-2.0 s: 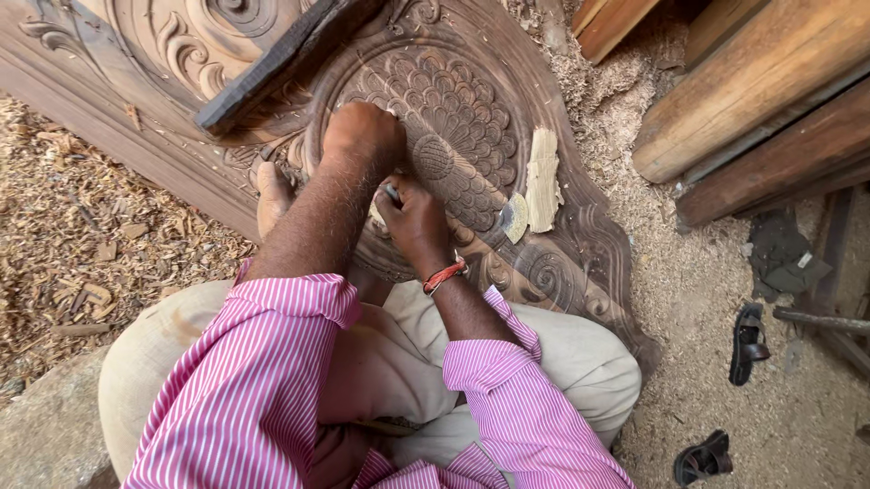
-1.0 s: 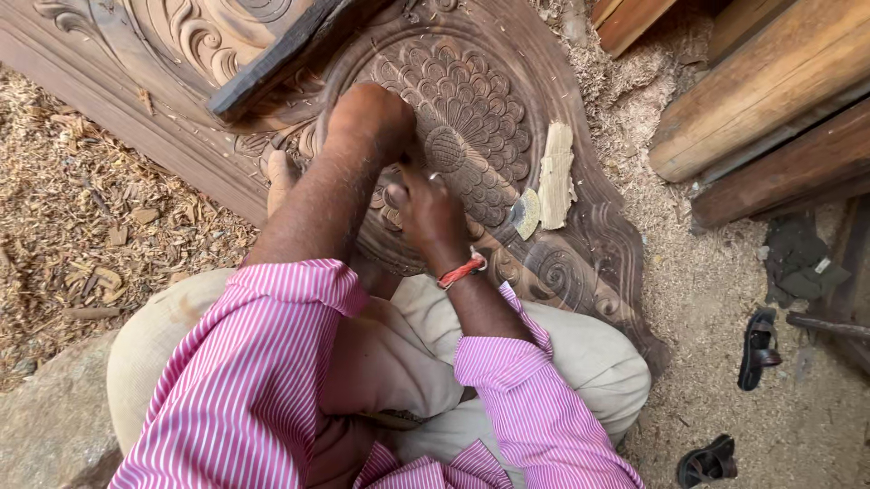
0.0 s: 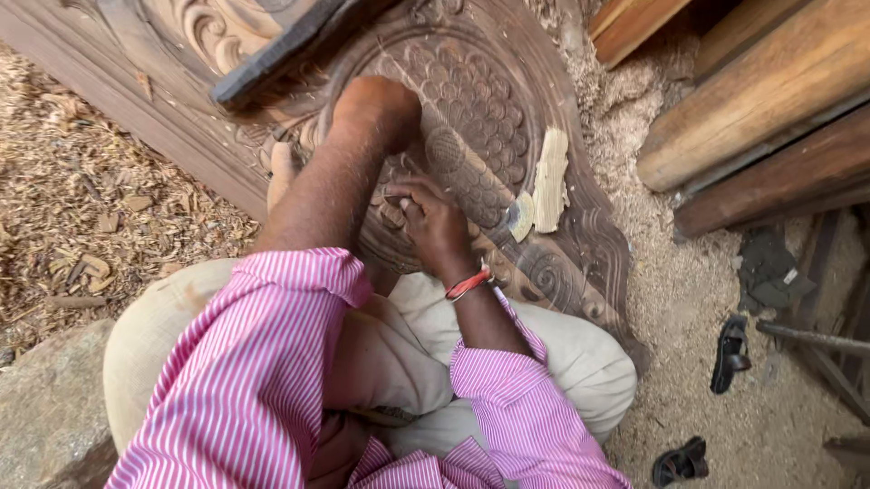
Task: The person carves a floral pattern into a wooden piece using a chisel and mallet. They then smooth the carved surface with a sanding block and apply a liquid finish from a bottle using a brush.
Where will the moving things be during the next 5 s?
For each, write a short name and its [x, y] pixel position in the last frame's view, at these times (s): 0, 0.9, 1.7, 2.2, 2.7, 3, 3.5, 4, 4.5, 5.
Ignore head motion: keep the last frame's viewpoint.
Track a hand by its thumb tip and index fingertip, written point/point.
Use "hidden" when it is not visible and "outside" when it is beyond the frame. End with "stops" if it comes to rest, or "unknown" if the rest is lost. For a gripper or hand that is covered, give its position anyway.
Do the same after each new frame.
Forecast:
small folded sandpaper piece with green and yellow backing: [404, 204] hidden hidden hidden hidden hidden hidden hidden [398, 229] [421, 189]
left hand: [411, 150]/[392, 130] [433, 48]/[459, 25] [429, 80]/[431, 84] [417, 88]/[419, 84] [417, 90]/[414, 92] [422, 90]/[417, 94] [417, 98]/[414, 100] [416, 106]/[414, 105] [415, 109]/[412, 111] [419, 113]/[416, 113]
right hand: [405, 205]/[396, 184] [377, 213]/[388, 194] [371, 214]/[387, 198] [357, 217]/[374, 210] [375, 187]/[382, 192] [365, 195]/[380, 182] [365, 205]/[377, 191] [374, 217]/[389, 215] [378, 224]/[391, 219] [398, 185]/[405, 173]

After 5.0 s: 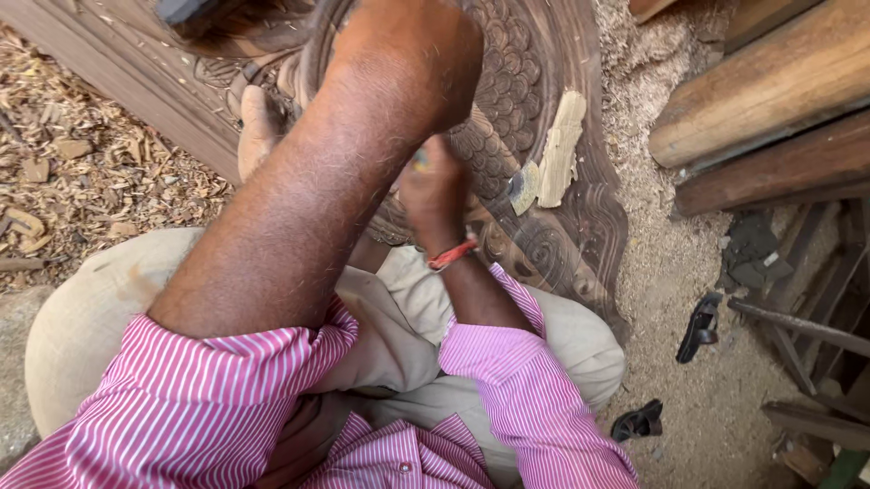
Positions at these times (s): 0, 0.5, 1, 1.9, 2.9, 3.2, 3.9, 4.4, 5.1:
small folded sandpaper piece with green and yellow backing: [421, 160] [418, 169] [407, 174] [413, 190] [416, 178] [426, 177] [456, 168] [479, 160] hidden
left hand: [439, 77]/[433, 74] [441, 76]/[435, 73] [442, 77]/[436, 72] [444, 84]/[437, 81] [438, 89]/[431, 79] [400, 106]/[439, 8] [376, 129]/[420, 27] [430, 110]/[423, 73] [427, 173]/[423, 170]
right hand: [395, 152]/[404, 138] [401, 168]/[408, 155] [388, 172]/[393, 150] [400, 182]/[408, 172] [403, 170]/[410, 165] [409, 166]/[418, 162] [398, 186]/[409, 180] [489, 159]/[488, 135] [654, 184]/[638, 178]

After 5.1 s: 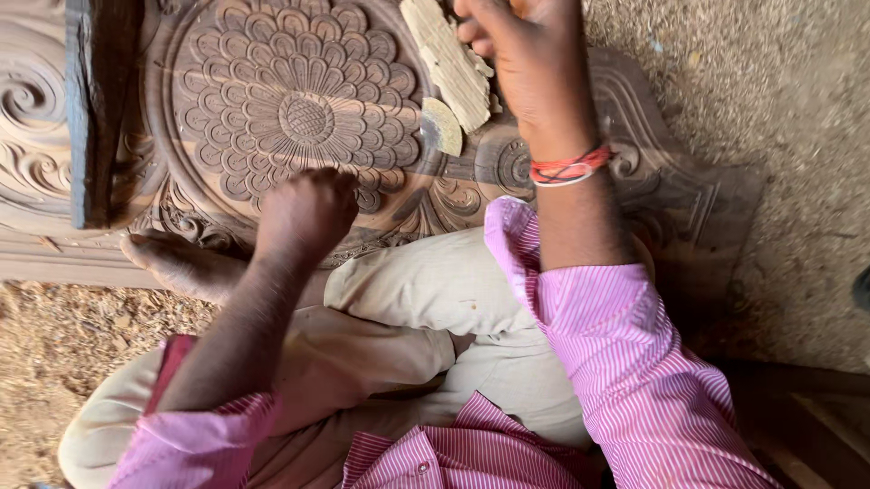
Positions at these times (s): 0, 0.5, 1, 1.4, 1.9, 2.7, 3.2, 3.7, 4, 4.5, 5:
small folded sandpaper piece with green and yellow backing: hidden hidden hidden hidden hidden hidden [389, 183] [381, 180] [377, 179] stops
left hand: [349, 192]/[350, 191] [355, 217]/[353, 211] [354, 222]/[365, 210] [350, 219]/[356, 213] [371, 205]/[378, 197] [382, 183]/[374, 194] [384, 186]/[372, 191] [382, 200]/[376, 206] [382, 191]/[363, 194] [389, 182]/[355, 166] [380, 173]/[373, 169]
right hand: outside outside/[478, 14] unknown

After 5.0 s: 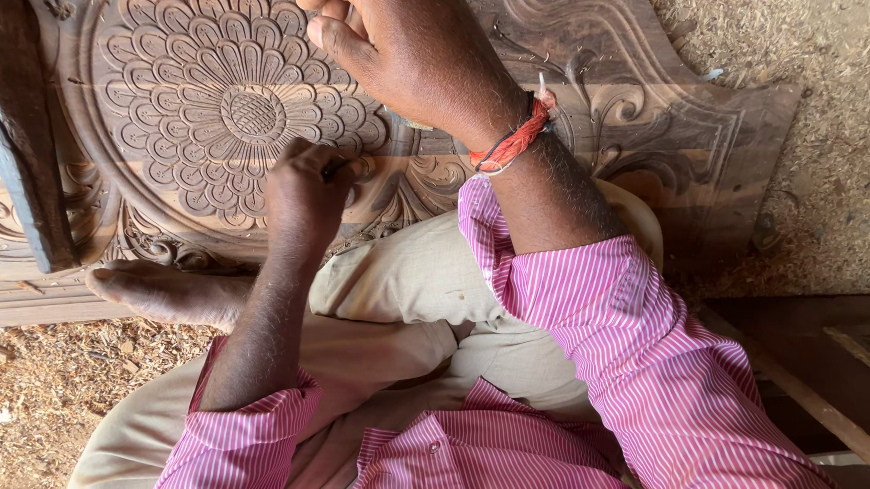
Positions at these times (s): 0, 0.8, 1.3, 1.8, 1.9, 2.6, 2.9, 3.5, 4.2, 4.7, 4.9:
small folded sandpaper piece with green and yellow backing: [337, 166] [332, 152] [329, 144] [322, 133] [332, 139] [329, 130] [332, 155] [332, 121] [331, 122] [324, 117] [345, 142]
left hand: [345, 160]/[337, 157] [351, 162]/[346, 173] [344, 139]/[328, 139] [345, 137]/[333, 139] [346, 139]/[327, 139] [347, 138]/[332, 143] [358, 151]/[340, 156] [354, 112]/[335, 123] [353, 113]/[334, 124] [353, 107]/[337, 122] [361, 124]/[345, 134]
right hand: [317, 30]/[324, 18] [319, 45]/[328, 31] [316, 37]/[321, 23] [313, 38]/[321, 24] [311, 36]/[328, 24] [315, 50]/[321, 25] [318, 50]/[320, 24] [313, 56]/[315, 31] [315, 46]/[312, 20] [307, 49]/[305, 22] [304, 41]/[303, 15]

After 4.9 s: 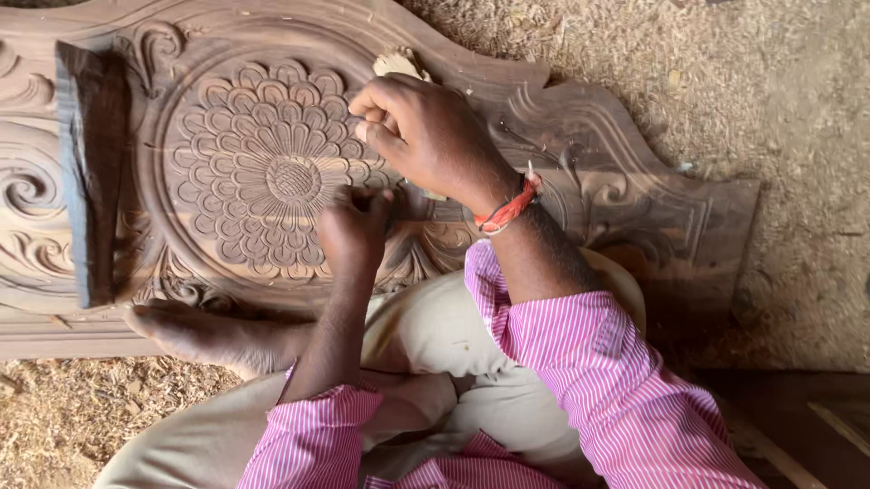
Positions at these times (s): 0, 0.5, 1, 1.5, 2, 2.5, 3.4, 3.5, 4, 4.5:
small folded sandpaper piece with green and yellow backing: [367, 200] [347, 165] [350, 156] [346, 164] [353, 170] [360, 176] [360, 148] [350, 134] [368, 150] [385, 161]
left hand: [383, 186]/[368, 193] [367, 159]/[353, 167] [371, 149]/[359, 161] [365, 154]/[354, 163] [368, 160]/[353, 172] [360, 146]/[350, 162] [356, 128]/[347, 143] [362, 124]/[346, 137] [361, 132]/[354, 146] [379, 144]/[369, 156]
right hand: [356, 126]/[358, 107] [356, 130]/[359, 112] [358, 131]/[360, 115] [359, 131]/[360, 113] [359, 126]/[360, 106] [355, 128]/[356, 109] [361, 109]/[363, 91] [360, 107]/[363, 87] [363, 112]/[367, 91] [372, 113]/[377, 95]

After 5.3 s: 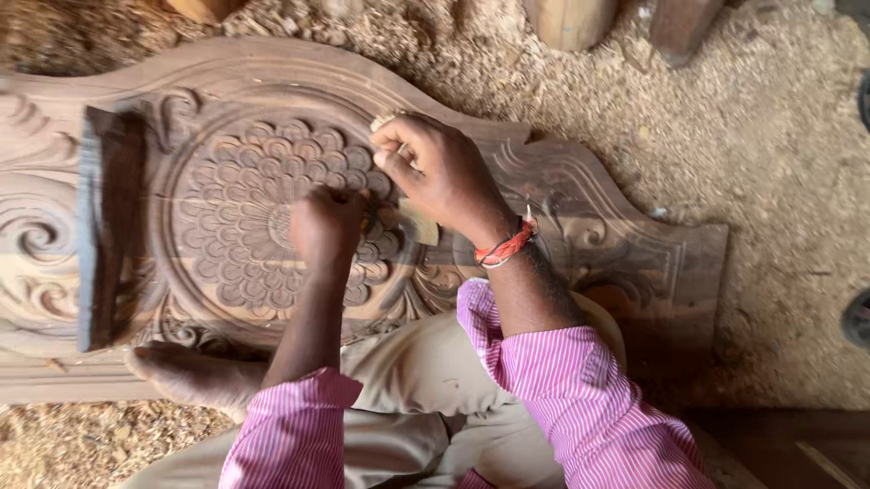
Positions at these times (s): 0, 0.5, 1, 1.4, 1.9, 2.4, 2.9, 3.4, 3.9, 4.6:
small folded sandpaper piece with green and yellow backing: [364, 213] [332, 225] [371, 163] [380, 167] [376, 161] [343, 152] [337, 159] [345, 152] [346, 148] [340, 145]
left hand: [350, 185]/[340, 199] [330, 210]/[334, 208] [306, 219]/[254, 197] [302, 216]/[253, 194] [301, 212]/[253, 189] [300, 211]/[254, 187] [301, 210]/[252, 187] [299, 208]/[249, 182] stops
right hand: [376, 154]/[378, 143] [351, 220]/[331, 206] [375, 175]/[373, 148] [377, 163]/[380, 166] [377, 164]/[383, 153] [347, 166]/[334, 148] [350, 169]/[331, 152] [365, 176]/[342, 147] [363, 179]/[345, 143] [359, 172]/[335, 133]

